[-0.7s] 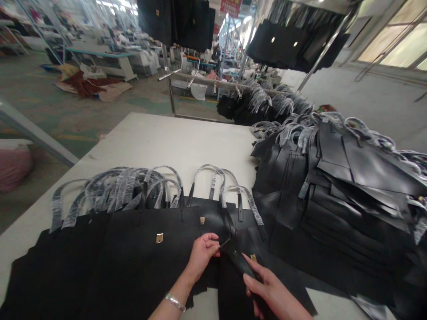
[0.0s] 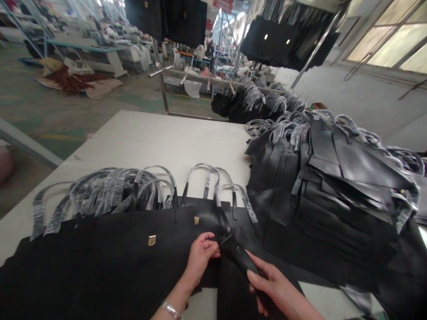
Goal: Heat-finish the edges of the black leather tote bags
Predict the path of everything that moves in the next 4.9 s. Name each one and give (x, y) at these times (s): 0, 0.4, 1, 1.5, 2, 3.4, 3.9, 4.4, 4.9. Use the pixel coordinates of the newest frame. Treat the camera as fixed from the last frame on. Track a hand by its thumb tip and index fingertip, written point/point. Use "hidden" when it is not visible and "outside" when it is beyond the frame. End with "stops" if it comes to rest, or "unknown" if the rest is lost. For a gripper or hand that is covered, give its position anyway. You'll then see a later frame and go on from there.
black handheld heat tool: (246, 267) (249, 264) (245, 271) (237, 265) (249, 247) (267, 281) (251, 267) (238, 253) (218, 254)
black leather tote panel with gold clasp: (254, 280) (254, 278) (253, 278) (255, 280) (249, 278) (201, 269) (202, 268) (207, 279) (204, 280)
left hand: (221, 245)/(215, 237) (222, 245)/(216, 237) (213, 246)/(210, 241) (221, 250)/(220, 244) (217, 248)/(215, 239) (223, 268)/(227, 253) (222, 269)/(228, 253) (237, 284)/(237, 266) (206, 272)/(210, 260)
right hand: (245, 267)/(240, 248) (249, 266)/(244, 247) (245, 274)/(241, 255) (235, 264)/(231, 243) (247, 250)/(246, 232) (262, 273)/(260, 261) (241, 253)/(240, 242) (231, 251)/(230, 237) (210, 250)/(211, 237)

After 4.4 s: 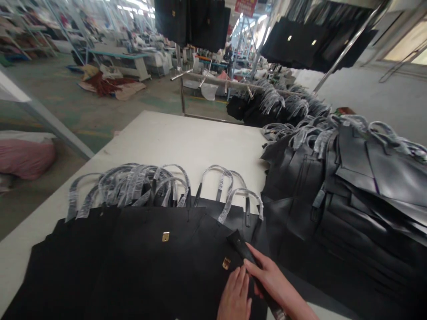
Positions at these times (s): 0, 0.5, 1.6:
black handheld heat tool: (251, 262) (229, 260) (210, 247)
left hand: (247, 295)/(248, 275) (216, 277)/(220, 264) (217, 277)/(219, 265)
right hand: (244, 260)/(243, 244) (222, 254)/(222, 241) (198, 237)/(201, 224)

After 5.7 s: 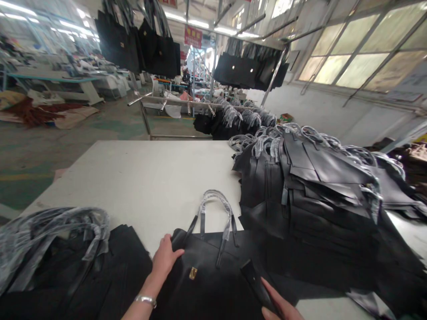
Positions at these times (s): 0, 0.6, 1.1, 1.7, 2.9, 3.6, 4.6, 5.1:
black handheld heat tool: (259, 289) (264, 285) (259, 287) (259, 278) (233, 295) (230, 282) (215, 314) outside
black leather tote panel with gold clasp: (200, 289) (209, 305) (218, 313) (226, 318) outside outside outside outside
left hand: (179, 248)/(172, 237) (183, 261)/(180, 248) (188, 271)/(184, 260) (196, 282)/(193, 269) outside/(172, 319) outside outside/(169, 311) outside/(178, 307)
right hand: (262, 306)/(258, 278) (258, 275)/(256, 260) (256, 288)/(251, 268) (246, 265)/(246, 253) (222, 286)/(222, 268) (219, 272)/(220, 256) (200, 308)/(200, 288) (200, 308)/(199, 289)

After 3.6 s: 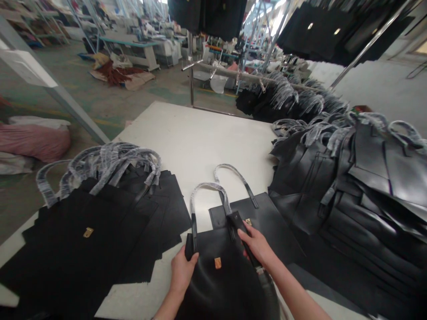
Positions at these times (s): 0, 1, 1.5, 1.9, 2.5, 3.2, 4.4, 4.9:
black handheld heat tool: (247, 242) (232, 254) (229, 257) (215, 254) (218, 261) (218, 265) (208, 267) (202, 266)
black leather tote panel with gold clasp: (222, 284) (217, 280) (219, 281) (223, 274) (225, 278) (221, 281) (225, 281) (221, 278)
left hand: (197, 252)/(193, 246) (196, 249)/(195, 238) (202, 251)/(201, 238) (202, 249)/(202, 238) (206, 252)/(206, 244) (194, 246)/(188, 240) (194, 281)/(201, 274) (192, 280)/(201, 271)
right hand: (240, 230)/(242, 220) (222, 244)/(221, 233) (222, 243)/(220, 234) (212, 257)/(209, 238) (212, 256)/(209, 240) (214, 265)/(213, 249) (201, 268)/(201, 250) (195, 265)/(197, 250)

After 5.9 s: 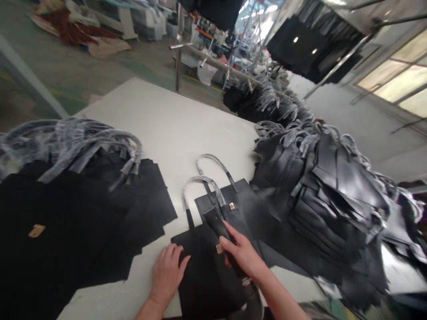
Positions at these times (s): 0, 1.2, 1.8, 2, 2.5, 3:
black handheld heat tool: (225, 240) (287, 314) (284, 312) (289, 317) stops
black leather tote panel with gold clasp: (217, 271) (222, 269) (214, 258) (211, 258) (215, 250) (218, 253)
left hand: (185, 254)/(182, 249) (186, 243)/(184, 233) (250, 269)/(253, 273) (256, 274)/(256, 275) (257, 271)/(254, 274) (256, 269)/(252, 273)
right hand: (219, 236)/(221, 220) (286, 302)/(277, 294) (288, 314)/(280, 296) outside/(283, 302) outside/(283, 301) outside/(287, 301)

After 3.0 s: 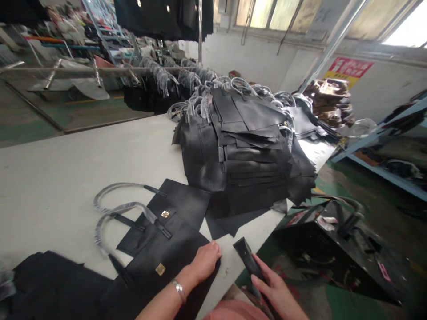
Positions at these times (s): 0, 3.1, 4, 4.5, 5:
black handheld heat tool: (254, 268) (226, 225) (195, 212) (183, 250) (180, 255)
black leather tote panel with gold clasp: (165, 284) (185, 252) (188, 246) stops
left hand: (219, 253)/(218, 258) (137, 238)/(138, 239) (198, 260)/(195, 244) (200, 265)/(197, 249) (199, 264)/(196, 250)
right hand: (253, 275)/(251, 255) (220, 231)/(224, 218) (184, 205)/(188, 197) (177, 253)/(175, 242) (173, 259)/(171, 246)

